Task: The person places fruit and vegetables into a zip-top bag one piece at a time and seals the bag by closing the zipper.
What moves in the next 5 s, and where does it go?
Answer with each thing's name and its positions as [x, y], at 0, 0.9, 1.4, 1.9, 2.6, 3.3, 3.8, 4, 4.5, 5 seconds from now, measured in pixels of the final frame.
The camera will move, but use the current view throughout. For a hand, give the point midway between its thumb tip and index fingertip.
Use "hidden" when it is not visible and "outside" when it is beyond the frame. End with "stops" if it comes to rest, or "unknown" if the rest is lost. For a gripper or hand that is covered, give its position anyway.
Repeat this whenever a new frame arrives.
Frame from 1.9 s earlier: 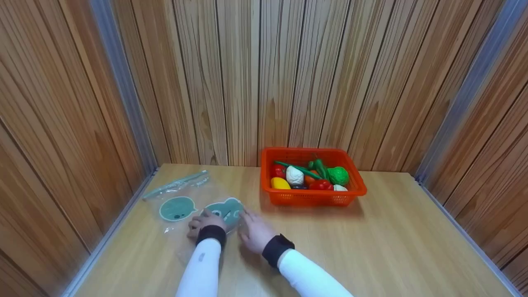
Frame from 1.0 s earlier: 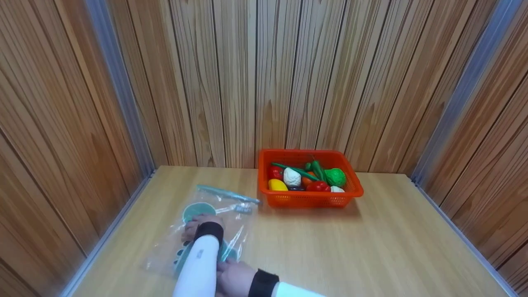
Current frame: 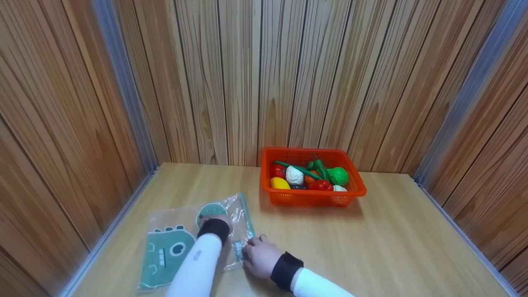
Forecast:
clear zip-top bag with green dinosaur print: [196, 242] [197, 242] [200, 242] [200, 236] [206, 233] [206, 231] [203, 230] stops
orange plastic basket: [312, 177] [312, 177] [312, 177] [312, 177] [312, 177] [311, 178] [311, 191] [312, 200] [316, 215] [316, 215]
green pepper: [320, 168] [320, 168] [320, 168] [320, 168] [320, 168] [320, 168] [320, 181] [322, 188] [327, 204] [326, 205]
long thin green chili: [299, 169] [299, 169] [299, 169] [299, 169] [299, 169] [299, 169] [297, 180] [298, 187] [298, 197] [296, 186]
green pepper: [311, 165] [311, 165] [311, 165] [311, 165] [311, 165] [311, 165] [309, 175] [309, 182] [312, 194] [314, 192]
white cauliflower: [295, 175] [295, 175] [295, 175] [295, 175] [295, 175] [295, 175] [292, 188] [291, 196] [293, 210] [293, 210]
small red tomato: [278, 172] [278, 172] [278, 172] [278, 172] [278, 172] [278, 172] [274, 184] [272, 191] [274, 204] [274, 204]
left hand: [235, 226] [252, 240] [254, 231] [233, 208] [250, 212] [247, 210] [241, 206] stops
right hand: [246, 257] [259, 245] [261, 256] [264, 258] [283, 220] [303, 195] [302, 212] [302, 224] [300, 245] [301, 240]

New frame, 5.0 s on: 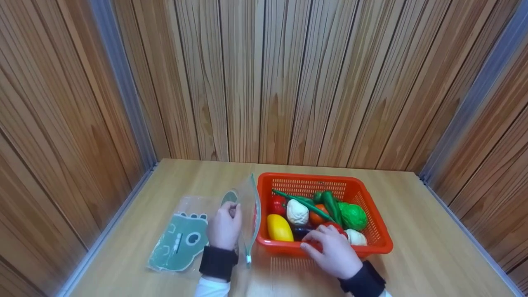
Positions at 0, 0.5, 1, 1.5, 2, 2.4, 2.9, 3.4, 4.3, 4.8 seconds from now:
green pepper: [332, 205] [332, 205] [327, 197] [327, 190] [321, 185] [278, 201] [257, 220] hidden hidden hidden
right hand: [305, 243] [321, 182] [328, 201] [328, 186] [329, 175] [291, 194] [261, 214] [250, 227] [273, 207] [299, 183]

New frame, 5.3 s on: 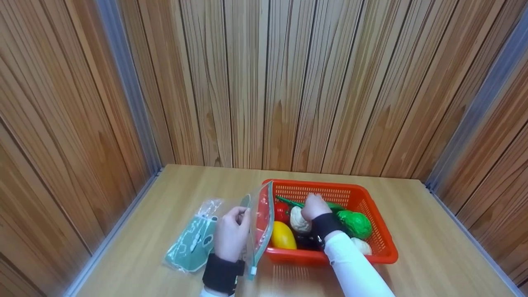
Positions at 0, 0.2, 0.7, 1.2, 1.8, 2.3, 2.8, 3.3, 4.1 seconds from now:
long thin green chili: [298, 205] [298, 204] [302, 192] [312, 184] [275, 221] [264, 227] hidden hidden hidden
right hand: [310, 204] [309, 210] [310, 196] [319, 195] [289, 229] [257, 227] unknown

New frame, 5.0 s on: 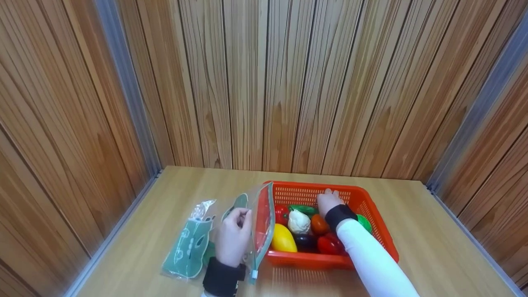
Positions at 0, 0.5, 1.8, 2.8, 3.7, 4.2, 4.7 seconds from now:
green pepper: [332, 208] [335, 205] [260, 220] hidden hidden hidden hidden
right hand: [323, 208] [326, 196] [263, 218] unknown

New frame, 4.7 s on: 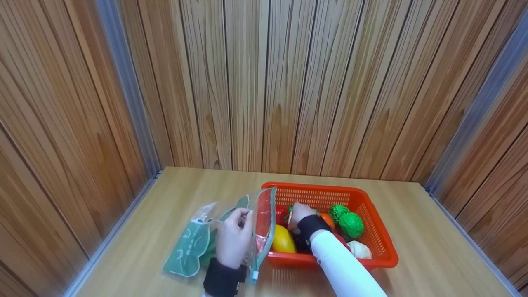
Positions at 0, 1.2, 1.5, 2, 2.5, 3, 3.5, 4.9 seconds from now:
white cauliflower: [294, 223] [302, 187] [287, 205] [261, 219] [240, 235] [216, 253] [212, 252] hidden
right hand: [295, 223] [302, 184] [290, 198] [262, 219] unknown

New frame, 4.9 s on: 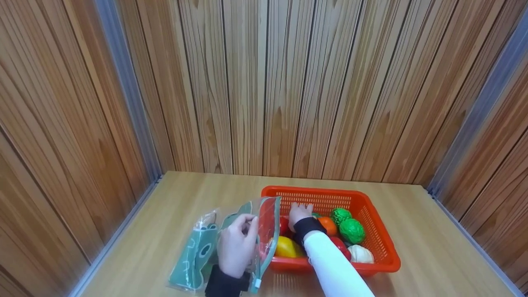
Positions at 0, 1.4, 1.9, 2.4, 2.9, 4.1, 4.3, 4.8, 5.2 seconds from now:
green pepper: [314, 217] [303, 202] [267, 222] hidden hidden hidden hidden hidden hidden
small red tomato: [284, 226] [284, 226] [284, 226] [284, 226] [284, 226] [284, 226] [280, 226] [280, 217] [285, 201]
right hand: [298, 218] [323, 195] [275, 216] unknown

